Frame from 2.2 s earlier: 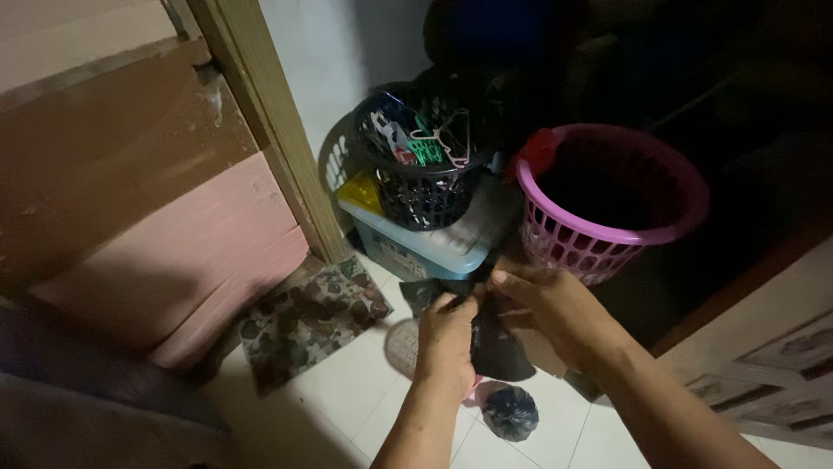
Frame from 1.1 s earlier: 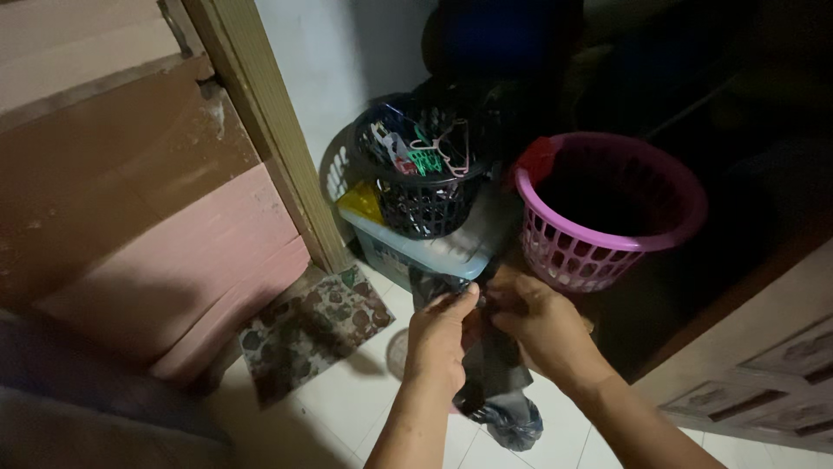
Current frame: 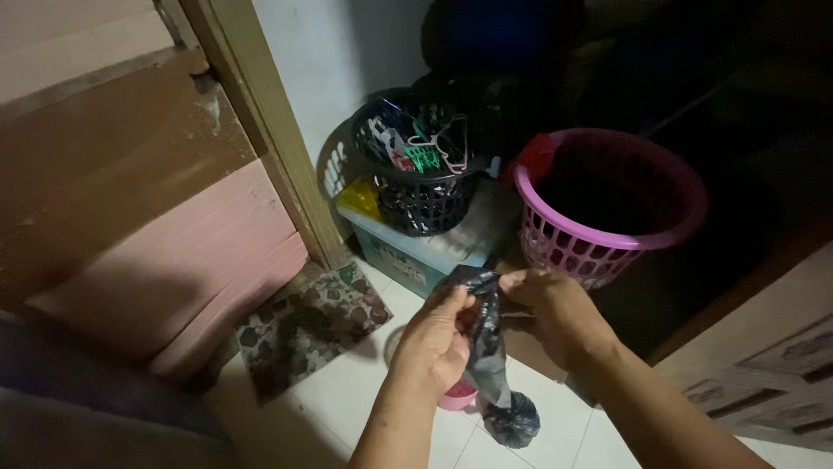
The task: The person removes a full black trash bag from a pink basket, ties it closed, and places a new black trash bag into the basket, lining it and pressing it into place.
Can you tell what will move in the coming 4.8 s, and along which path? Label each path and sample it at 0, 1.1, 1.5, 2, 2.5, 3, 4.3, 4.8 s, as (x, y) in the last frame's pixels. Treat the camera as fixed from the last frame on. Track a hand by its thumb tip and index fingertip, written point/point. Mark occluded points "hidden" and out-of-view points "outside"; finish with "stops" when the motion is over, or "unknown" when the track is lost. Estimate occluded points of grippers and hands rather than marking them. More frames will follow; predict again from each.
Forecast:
thin black trash bag: (483, 332) (471, 317) (474, 330) (477, 344) (506, 345) (483, 322) (492, 375) (493, 350)
left hand: (457, 281)/(461, 277) (432, 286)/(444, 282) (423, 299)/(425, 297) (426, 283)/(429, 290) (490, 313)/(478, 307) (446, 304)/(458, 318) (437, 338)/(449, 337) (441, 348)/(428, 332)
right hand: (508, 280)/(496, 286) (496, 299)/(499, 300) (516, 291)/(504, 292) (545, 288)/(540, 298) (494, 319)/(490, 249) (519, 312)/(524, 288) (561, 329)/(530, 315) (560, 352)/(561, 305)

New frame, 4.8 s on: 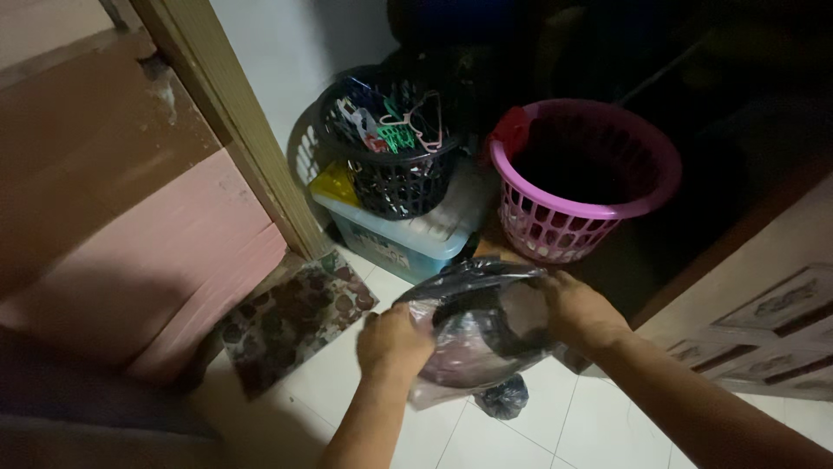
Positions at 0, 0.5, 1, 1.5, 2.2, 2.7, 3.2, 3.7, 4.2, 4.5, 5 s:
thin black trash bag: (475, 331) (474, 328) (473, 363) (481, 362) (498, 355) (499, 357) (478, 346) (493, 307) (494, 345) (465, 336) (428, 309)
left hand: (422, 333)/(408, 318) (421, 333)/(412, 303) (445, 351)/(432, 303) (408, 319)/(414, 302) (424, 318)/(427, 303) (426, 283)/(440, 261) (456, 288)/(450, 254) (476, 258)/(473, 247) (463, 292)/(454, 230) (405, 288)/(421, 284) (346, 327)/(342, 292)
right hand: (541, 328)/(540, 281) (536, 302)/(519, 243) (501, 314)/(497, 305) (553, 299)/(538, 289) (549, 281)/(536, 266) (540, 281)/(532, 280) (489, 261)/(468, 247) (522, 274)/(519, 261) (474, 277)/(462, 253) (523, 278)/(512, 241) (527, 282)/(513, 264)

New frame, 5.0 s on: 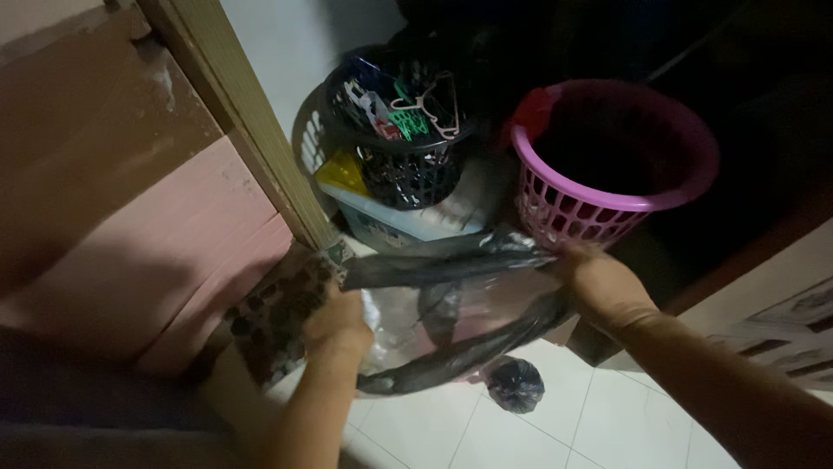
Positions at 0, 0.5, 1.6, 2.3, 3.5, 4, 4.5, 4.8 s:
thin black trash bag: (453, 313) (489, 327) (474, 325) (466, 347) (462, 340) stops
left hand: (366, 333)/(360, 295) (454, 314)/(439, 309) (445, 319)/(442, 308) (432, 346)/(427, 336) (449, 339)/(447, 313) (442, 315)/(435, 303) (441, 321)/(447, 300) (439, 320)/(443, 298)
right hand: (560, 283)/(545, 264) (523, 294)/(536, 248) (494, 325)/(489, 290) (498, 351)/(497, 323) (474, 328)/(471, 306) (481, 317)/(484, 299) (472, 322)/(462, 299) (473, 322)/(469, 302)

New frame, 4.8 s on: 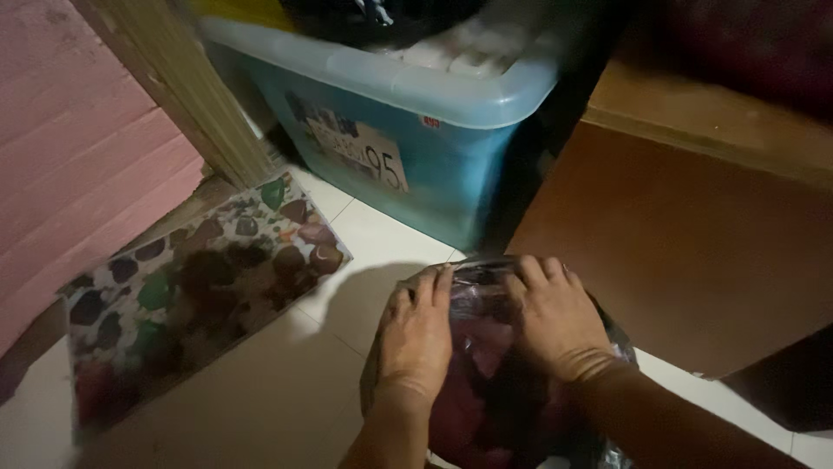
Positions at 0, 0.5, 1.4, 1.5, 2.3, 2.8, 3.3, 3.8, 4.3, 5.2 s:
thin black trash bag: (492, 367) (481, 367) (481, 342) (475, 345) (477, 329) (462, 322) (466, 300) (474, 305) (484, 312) (491, 312)
small pink waste basket: (492, 370) (484, 362) (489, 332) (481, 328) (483, 308) (481, 308) (485, 299) (479, 300) (481, 308) (492, 324)
left hand: (430, 314)/(442, 262) (423, 301)/(429, 251) (415, 307)/(409, 252) (412, 294)/(389, 249) (408, 275)/(399, 245) (442, 343)/(434, 327) (458, 361)/(456, 349) (442, 305)/(444, 273) (405, 269)/(411, 238) (408, 280)/(399, 269)
right hand: (513, 322)/(506, 275) (529, 299)/(529, 278) (561, 318)/(549, 256) (552, 301)/(549, 261) (514, 269)/(505, 249) (496, 357)/(473, 310) (486, 334)/(466, 306) (488, 294)/(465, 272) (525, 266)/(523, 242) (523, 253)/(525, 258)

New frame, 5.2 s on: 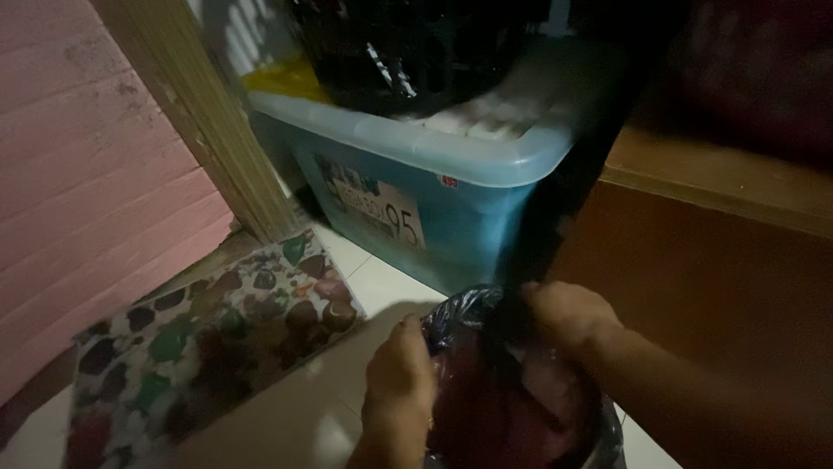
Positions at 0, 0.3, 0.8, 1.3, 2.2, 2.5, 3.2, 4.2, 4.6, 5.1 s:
thin black trash bag: (510, 380) (500, 376) (498, 377) (486, 371) (493, 364) (496, 355) (478, 369) (491, 356) (495, 401) (497, 355)
small pink waste basket: (510, 388) (500, 383) (498, 386) (481, 361) (499, 368) (501, 357) (489, 366) (496, 356) (499, 388) (494, 340)
left hand: (421, 340)/(412, 328) (413, 336)/(402, 337) (448, 325)/(415, 325) (419, 336)/(384, 317) (423, 326)/(418, 314) (440, 348)/(451, 323) (474, 392)/(474, 382) (456, 391)/(453, 368) (451, 313)/(476, 272) (425, 324)/(434, 272)
right hand: (544, 316)/(546, 322) (565, 321)/(574, 338) (532, 303)/(538, 307) (547, 299)/(553, 286) (461, 399)/(460, 378) (471, 376)/(469, 357) (483, 370)/(477, 350) (501, 352)/(497, 330) (500, 345)/(479, 309) (549, 350)/(541, 272)

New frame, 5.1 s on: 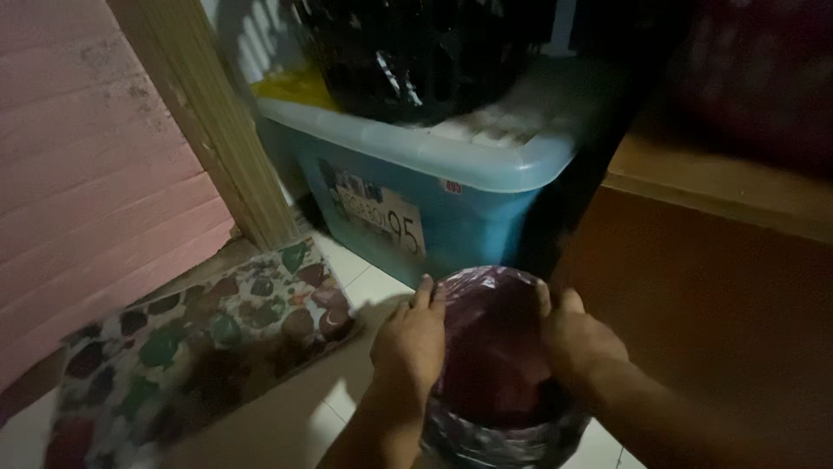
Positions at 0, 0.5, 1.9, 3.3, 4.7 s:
small pink waste basket: (495, 352) (494, 360) (489, 356) (496, 378) (482, 346)
left hand: (424, 333)/(435, 281) (425, 345)/(419, 284) (408, 332)/(410, 274) (427, 346)/(416, 283) (431, 368)/(421, 304)
right hand: (551, 363)/(542, 284) (544, 360)/(523, 301) (486, 318)/(487, 266) (512, 345)/(474, 292) (505, 365)/(478, 314)

